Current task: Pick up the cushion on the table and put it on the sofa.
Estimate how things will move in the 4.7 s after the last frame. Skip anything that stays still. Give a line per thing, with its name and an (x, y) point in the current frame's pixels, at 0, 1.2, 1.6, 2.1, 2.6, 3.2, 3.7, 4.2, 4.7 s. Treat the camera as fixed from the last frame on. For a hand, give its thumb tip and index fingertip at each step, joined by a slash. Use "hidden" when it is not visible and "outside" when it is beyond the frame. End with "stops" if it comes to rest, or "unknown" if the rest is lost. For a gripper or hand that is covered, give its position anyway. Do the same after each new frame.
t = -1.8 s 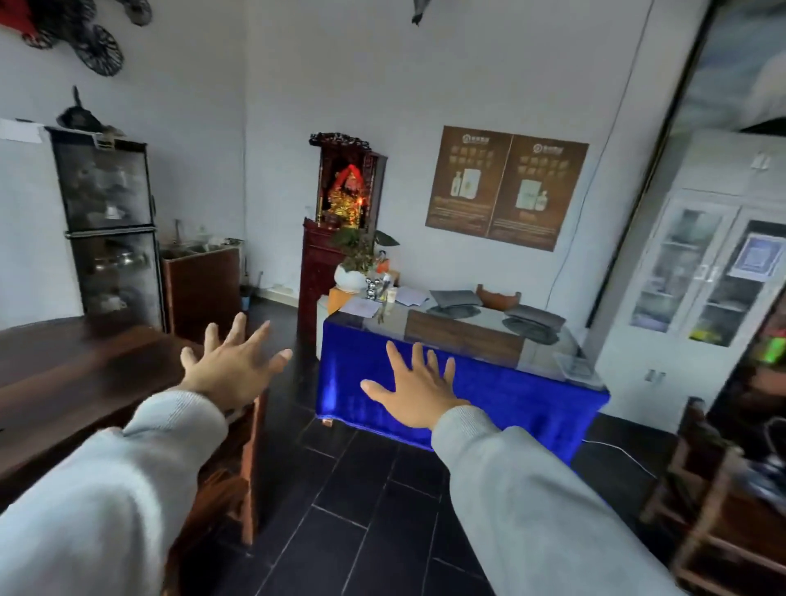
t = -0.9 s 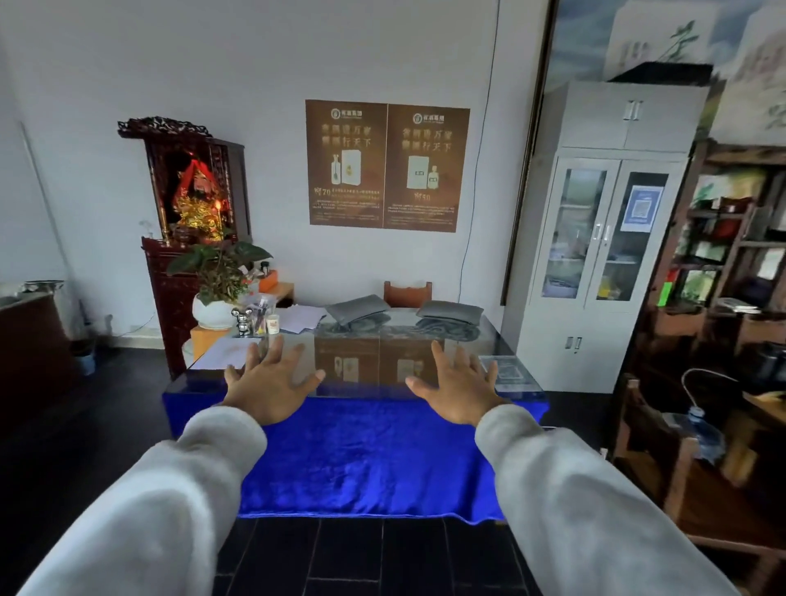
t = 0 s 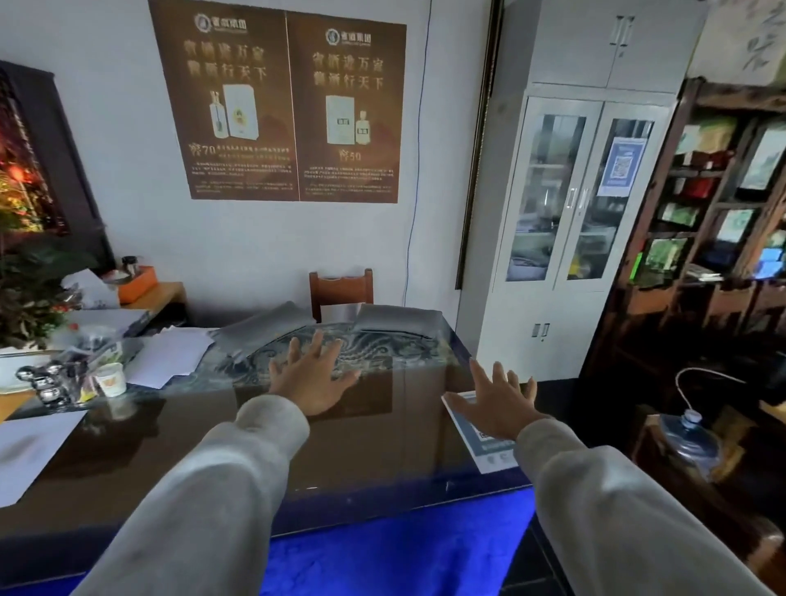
gray rectangular cushion: (398, 321) (398, 321) (399, 319) (401, 319) (405, 312) (454, 283) (516, 270) (542, 275) (735, 323)
left hand: (359, 367)/(340, 339) (398, 318)/(393, 305) (382, 316)/(372, 307) (383, 319)/(368, 308) (385, 315)/(367, 297) (425, 288)/(397, 257) (476, 277)/(444, 237) (497, 274)/(458, 238) (663, 298)/(631, 271)
right hand: (445, 390)/(470, 355) (416, 344)/(423, 330) (418, 319)/(434, 314) (421, 323)/(439, 314) (431, 321)/(452, 309) (495, 297)/(523, 275) (571, 294)/(612, 265) (609, 304)/(673, 274) outside

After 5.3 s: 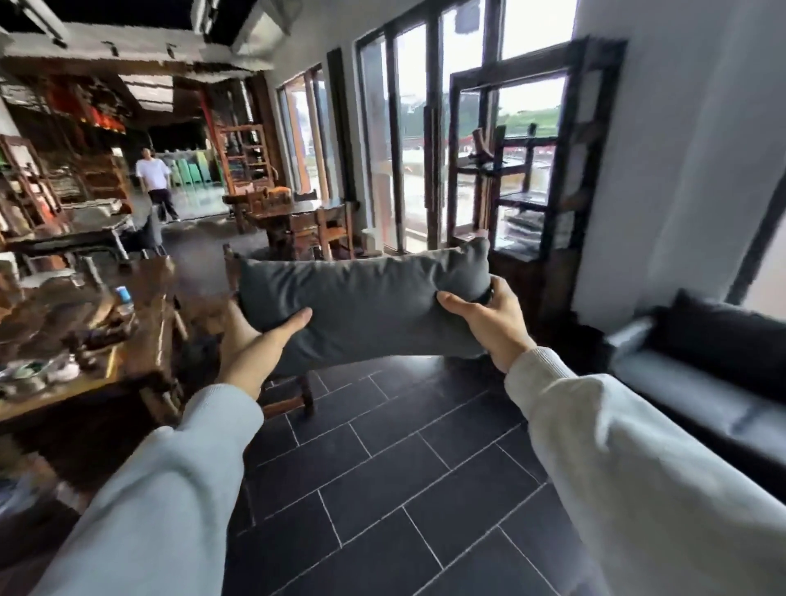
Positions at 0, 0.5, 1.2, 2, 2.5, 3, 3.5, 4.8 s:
gray rectangular cushion: (365, 307) (656, 332) (740, 293) outside (769, 253) (719, 252) (696, 269) (653, 340)
left hand: (310, 307)/(253, 291) (582, 314)/(532, 299) (686, 273)/(654, 261) (767, 252)/(724, 246) (734, 244)/(698, 238) (686, 239)/(671, 241) (658, 263)/(651, 271) (640, 349)/(641, 349)
right hand: (438, 294)/(465, 282) (737, 338)/(753, 339) outside outside outside (765, 247)/(775, 250) (730, 253)/(741, 263) (667, 324)/(676, 324)

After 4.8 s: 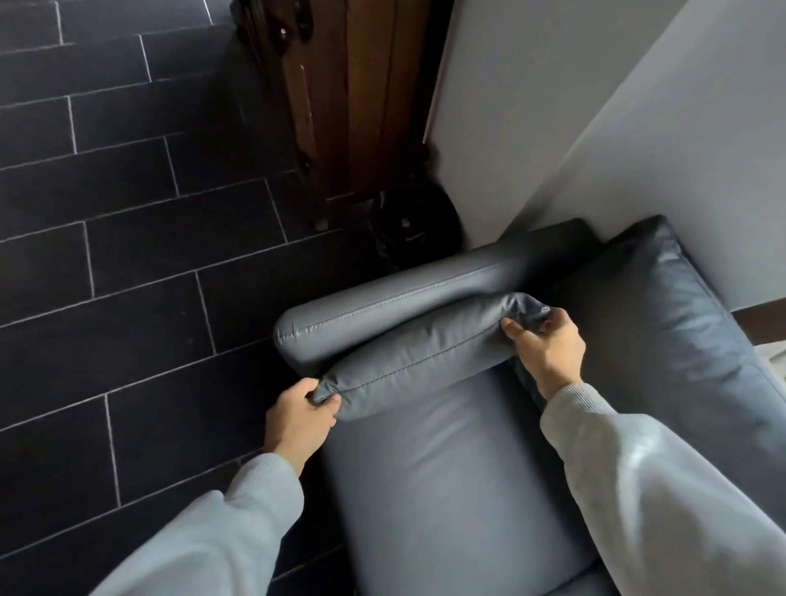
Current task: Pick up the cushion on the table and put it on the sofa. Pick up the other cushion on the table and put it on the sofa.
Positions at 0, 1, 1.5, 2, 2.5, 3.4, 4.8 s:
gray rectangular cushion: (426, 356) (421, 359) (421, 358) (428, 360) (428, 360) outside hidden
left hand: (336, 398)/(333, 404) (335, 377)/(336, 381) (338, 378)/(329, 374) (355, 420)/(365, 380) (362, 387)/(371, 339) unknown
right hand: (506, 319)/(532, 326) (501, 323)/(513, 332) (483, 321)/(526, 303) (456, 333)/(481, 305) (461, 341)/(482, 306) outside unknown

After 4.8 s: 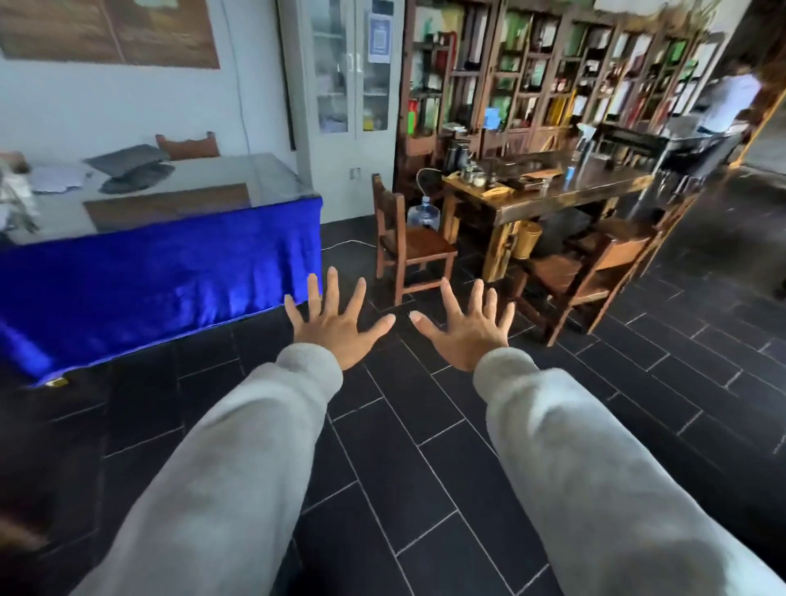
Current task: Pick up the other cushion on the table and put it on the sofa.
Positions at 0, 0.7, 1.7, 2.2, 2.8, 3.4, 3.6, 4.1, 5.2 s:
gray rectangular cushion: (126, 160) (126, 160) (126, 160) (126, 160) (126, 160) (126, 160) (126, 160) (125, 161) (184, 126)
left hand: (391, 314)/(359, 279) (174, 226)/(143, 206) (155, 156)/(130, 147) (122, 129)/(101, 122) (138, 127)/(117, 121) (130, 134)/(111, 134) (121, 137)/(102, 138) (116, 157)/(94, 160) (160, 127)/(144, 117)
right hand: (414, 311)/(445, 280) (191, 219)/(224, 196) (171, 153)/(191, 141) (147, 128)/(166, 119) (161, 123)/(177, 119) (156, 130)/(172, 131) (147, 132)/(163, 134) (136, 146)/(151, 145) (198, 119)/(207, 118)

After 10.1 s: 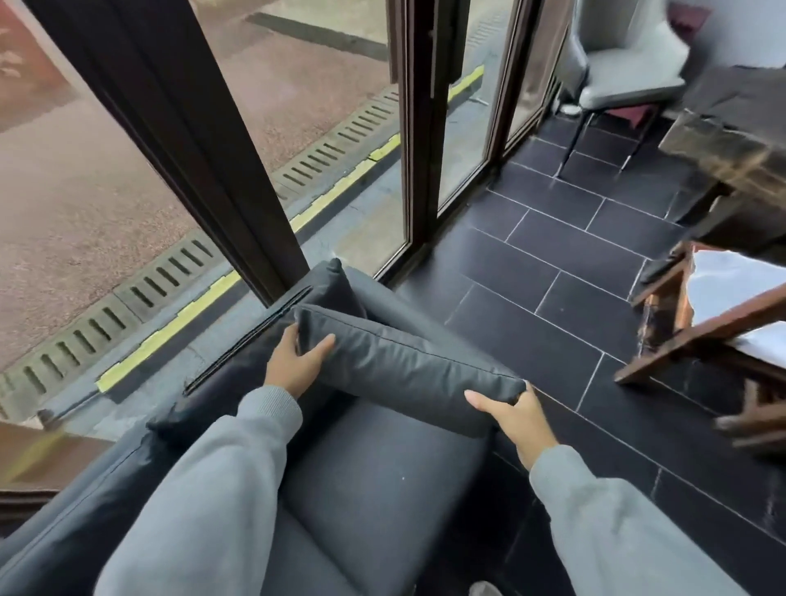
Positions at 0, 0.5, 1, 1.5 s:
gray rectangular cushion: (405, 371) (434, 376) (424, 373) (423, 375)
left hand: (335, 334)/(302, 322) (386, 343)/(374, 331) (387, 343)/(375, 340) (391, 342)/(376, 340)
right hand: (462, 398)/(489, 380) (475, 414)/(494, 409) (466, 400)/(488, 406) (461, 398)/(484, 405)

